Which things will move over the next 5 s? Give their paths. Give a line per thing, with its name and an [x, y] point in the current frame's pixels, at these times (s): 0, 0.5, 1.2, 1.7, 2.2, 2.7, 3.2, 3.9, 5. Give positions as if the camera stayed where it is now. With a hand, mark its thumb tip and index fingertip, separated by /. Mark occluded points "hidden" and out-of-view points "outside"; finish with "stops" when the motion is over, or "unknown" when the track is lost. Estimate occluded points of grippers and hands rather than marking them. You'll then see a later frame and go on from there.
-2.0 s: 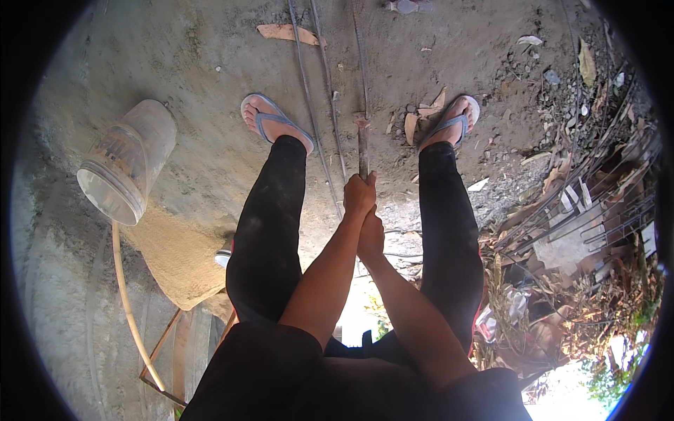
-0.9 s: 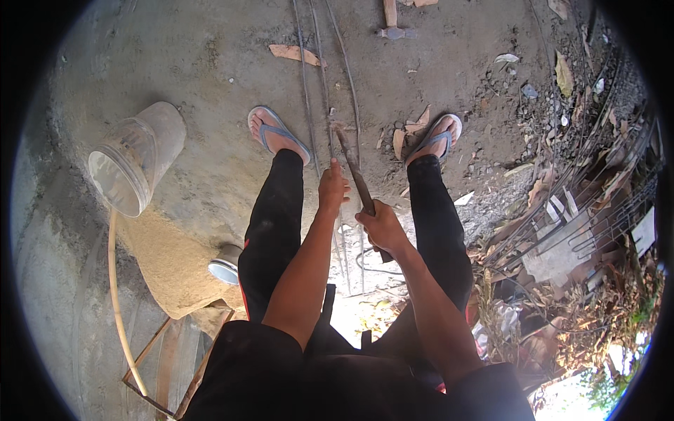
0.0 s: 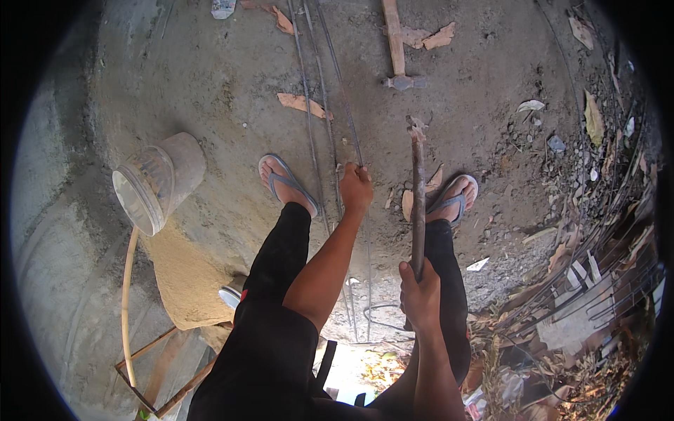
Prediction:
rusty rebar bending tool: [418, 210] [428, 196] [378, 225] [384, 199] [364, 209] [357, 198] [357, 200] [479, 306] [489, 290]
long straightened rebar rod: [356, 142] [346, 107] [369, 141] [375, 134] [364, 130] [342, 126] [348, 131] [317, 171] [317, 171]
left hand: [364, 168]/[360, 172] [363, 195]/[366, 191] [382, 214]/[380, 212] [382, 210]/[381, 209] [369, 201]/[367, 207] [368, 195]/[365, 213] [368, 194]/[364, 207] [268, 258]/[272, 252] [385, 276]/[376, 276]
right hand: [403, 263]/[409, 273] [406, 252]/[409, 266] [393, 278]/[408, 276] [393, 238]/[410, 238] [360, 248]/[376, 246] [336, 252]/[363, 242] [341, 246]/[367, 240] [439, 354]/[437, 370] [489, 361]/[494, 364]

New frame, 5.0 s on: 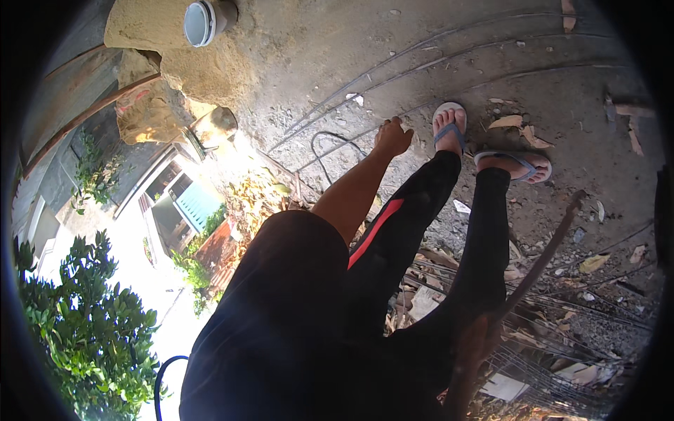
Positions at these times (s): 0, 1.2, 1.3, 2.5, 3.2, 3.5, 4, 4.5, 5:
rusty rebar bending tool: [537, 267] [506, 265] [506, 268] [421, 323] [416, 346] [394, 329] [501, 325] [566, 312] [584, 281]
left hand: [412, 133]/[397, 122] [390, 216]/[394, 206] [384, 219]/[389, 211] [307, 236]/[322, 207] [298, 326]/[311, 283] [311, 258]/[325, 186] [507, 354]/[523, 330] [506, 354]/[525, 343] [518, 360]/[532, 349]
right hand: [486, 317]/[480, 321] [479, 288]/[468, 297] [480, 287]/[470, 296] [406, 326]/[402, 324] [401, 342]/[388, 342] [380, 323]/[368, 326] [421, 322]/[409, 325] [557, 311]/[554, 307] [574, 277]/[572, 273]

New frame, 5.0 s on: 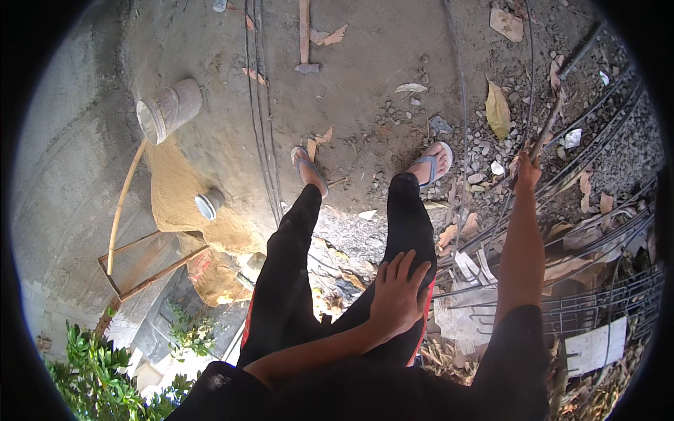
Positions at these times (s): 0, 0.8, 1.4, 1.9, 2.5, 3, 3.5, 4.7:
rusty rebar bending tool: [542, 137] [502, 167] [147, 293] [77, 238] [204, 112] [525, 69] [303, 79] hidden
long U-bent rebar rod: [516, 184] [472, 233] [282, 420] [138, 346] [151, 307] [183, 270] [217, 241] [198, 226]
left hand: [426, 291]/[427, 264] [422, 285]/[414, 263] [191, 141]/[235, 128] [110, 303]/[120, 306] [90, 271]/[114, 264] [112, 204]/[149, 201] [133, 162]/[163, 158] [147, 232]/[166, 226]
right hand: [522, 150]/[525, 151] [480, 190]/[478, 202] [195, 361]/[211, 373] [95, 257]/[106, 255] [212, 136]/[234, 130] [561, 127]/[568, 106] [306, 87]/[272, 46] [157, 148]/[179, 153]

